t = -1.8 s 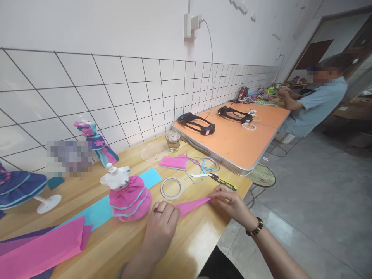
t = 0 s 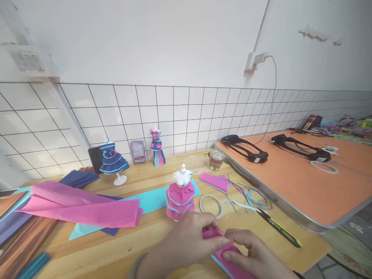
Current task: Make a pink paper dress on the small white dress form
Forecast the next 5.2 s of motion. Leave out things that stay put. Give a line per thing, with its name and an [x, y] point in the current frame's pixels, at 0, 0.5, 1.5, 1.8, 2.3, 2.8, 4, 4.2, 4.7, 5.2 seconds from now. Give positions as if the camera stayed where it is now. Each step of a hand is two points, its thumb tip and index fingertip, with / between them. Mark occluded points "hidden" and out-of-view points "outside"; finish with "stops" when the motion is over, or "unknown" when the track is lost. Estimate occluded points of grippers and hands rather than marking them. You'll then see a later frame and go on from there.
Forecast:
long pink paper strip with blue trim: [227, 257] [234, 239] [216, 240] [212, 246] [209, 256] [195, 212] [192, 201] [195, 200] [194, 198] [193, 197]
left hand: [227, 244]/[221, 240] [239, 238]/[230, 235] [214, 228]/[206, 238] [211, 231]/[200, 242] [204, 239]/[190, 248] [178, 196]/[173, 206] [175, 183]/[172, 187] [177, 186]/[174, 190] [172, 185]/[170, 188] [169, 184]/[167, 190]
right hand: [221, 253]/[221, 258] [230, 229]/[226, 234] [240, 204]/[234, 194] [240, 210]/[232, 197] [217, 242]/[216, 244] [205, 202]/[203, 204] [207, 189]/[207, 196] [210, 187]/[210, 195] [213, 190]/[212, 192] [218, 191]/[216, 193]

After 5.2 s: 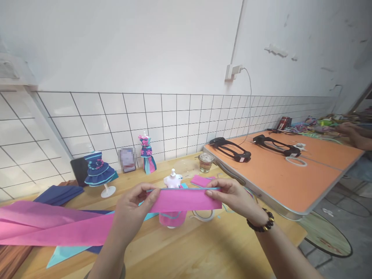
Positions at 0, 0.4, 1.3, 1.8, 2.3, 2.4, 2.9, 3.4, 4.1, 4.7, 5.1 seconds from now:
long pink paper strip with blue trim: [184, 200] [199, 209] [211, 239] stops
white tape roll: [203, 215] [203, 215] [203, 215] [207, 205] [216, 196] [219, 195] [229, 202] [232, 199] [213, 204] stops
white dress form with pink tiered skirt: [173, 185] [173, 185] [177, 198] [176, 199] [180, 199] [180, 199] [180, 199] [180, 199] [174, 201] [158, 204] [157, 205]
left hand: [159, 190]/[159, 196] [171, 196]/[168, 203] [177, 188]/[158, 168] [177, 192]/[161, 168] [165, 192]/[154, 176] [177, 201]/[172, 192] [184, 208]/[188, 210] [189, 221]/[201, 223] [178, 189]/[158, 169] [145, 179]/[136, 167] [150, 179]/[138, 166]
right hand: [206, 192]/[206, 194] [221, 197]/[222, 200] [218, 221]/[215, 220] [203, 221]/[203, 220] [212, 207]/[211, 210] [216, 210]/[215, 212] [220, 224]/[215, 222] [219, 216]/[217, 217] [210, 213]/[211, 220] [211, 215]/[212, 223] [207, 214]/[203, 212]

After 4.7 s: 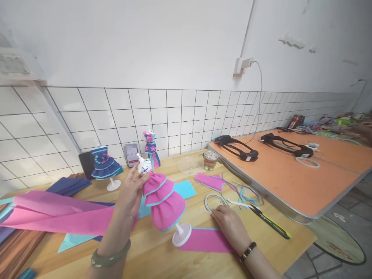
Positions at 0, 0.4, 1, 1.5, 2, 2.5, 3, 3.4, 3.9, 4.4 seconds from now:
white dress form with pink tiered skirt: [162, 199] [160, 200] [162, 210] [160, 213] [158, 209] [158, 203] [160, 192] [170, 193] [172, 194] [173, 195]
left hand: [149, 174]/[140, 162] [154, 175]/[142, 161] [164, 179]/[146, 162] [165, 181]/[149, 163] [159, 178]/[141, 160] [160, 179]/[142, 159] [165, 179]/[145, 159] [174, 183]/[156, 162] [176, 185]/[160, 163] [177, 188]/[162, 165]
right hand: [214, 212]/[215, 220] [210, 212]/[207, 209] [173, 220]/[166, 218] [168, 227]/[159, 225] [174, 225]/[164, 225] [172, 222]/[165, 223] [216, 227]/[211, 223] [212, 235]/[208, 231] [210, 231]/[208, 233] [212, 232]/[211, 242]

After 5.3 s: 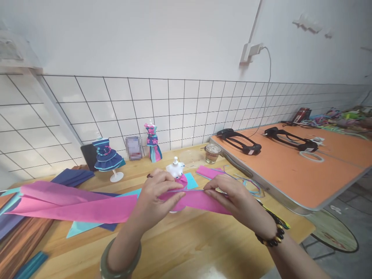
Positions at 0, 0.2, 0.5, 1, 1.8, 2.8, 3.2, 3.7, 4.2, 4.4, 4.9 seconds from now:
long pink paper strip with blue trim: [195, 200] [193, 199] [191, 199] [195, 199] [189, 182] [191, 176] [187, 178] [186, 176] [186, 175] [187, 173] [189, 172]
left hand: [183, 192]/[185, 190] [179, 188]/[180, 192] [175, 182]/[175, 185] [173, 179]/[174, 183] [167, 177]/[164, 180] [170, 175]/[167, 179] [170, 176]/[167, 180] [166, 174]/[162, 180] [167, 173]/[164, 178] stops
right hand: [209, 190]/[206, 195] [206, 192]/[201, 189] [210, 194]/[204, 189] [218, 194]/[213, 191] [221, 170]/[219, 165] [220, 171]/[215, 168] [201, 167]/[201, 163] [197, 167]/[198, 161] [195, 166]/[194, 165] stops

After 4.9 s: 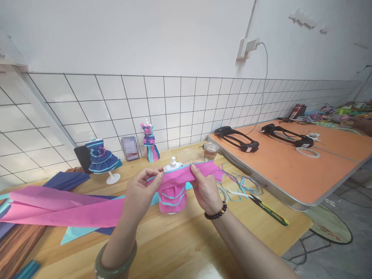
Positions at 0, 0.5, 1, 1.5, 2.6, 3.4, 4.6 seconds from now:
long pink paper strip with blue trim: [186, 174] [193, 172] [197, 172] [196, 172] [195, 176] [189, 173] [238, 211]
left hand: [164, 174]/[161, 177] [165, 172]/[160, 177] [165, 172]/[160, 175] [164, 172]/[161, 175] [161, 171]/[156, 177] [158, 171]/[154, 177] [167, 175]/[160, 169]
right hand: [193, 165]/[192, 164] [193, 164]/[192, 162] [194, 165]/[194, 162] [194, 163]/[192, 160] [196, 167]/[194, 161] [193, 165]/[191, 161] [232, 196]/[235, 203]

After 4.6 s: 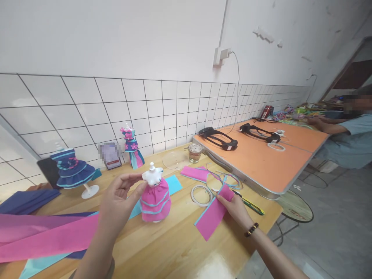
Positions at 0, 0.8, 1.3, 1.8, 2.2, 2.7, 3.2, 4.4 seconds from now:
long pink paper strip with blue trim: [214, 212] [215, 223] stops
short pink paper strip with blue trim: [194, 174] [194, 173] [197, 159] [203, 162] [191, 176] [183, 184] [190, 225] [161, 208]
left hand: [146, 184]/[139, 178] [146, 184]/[138, 168] [148, 183]/[142, 173] [149, 184]/[147, 175] [147, 184]/[144, 175] [182, 204]/[178, 193] [192, 215]/[192, 218] [146, 200]/[149, 198]
right hand: [215, 195]/[218, 202] [205, 180]/[205, 173] [208, 165]/[209, 162] [214, 177]/[217, 174] [208, 192]/[208, 188] [200, 212]/[202, 206] [212, 199]/[210, 194] [183, 178]/[181, 183]

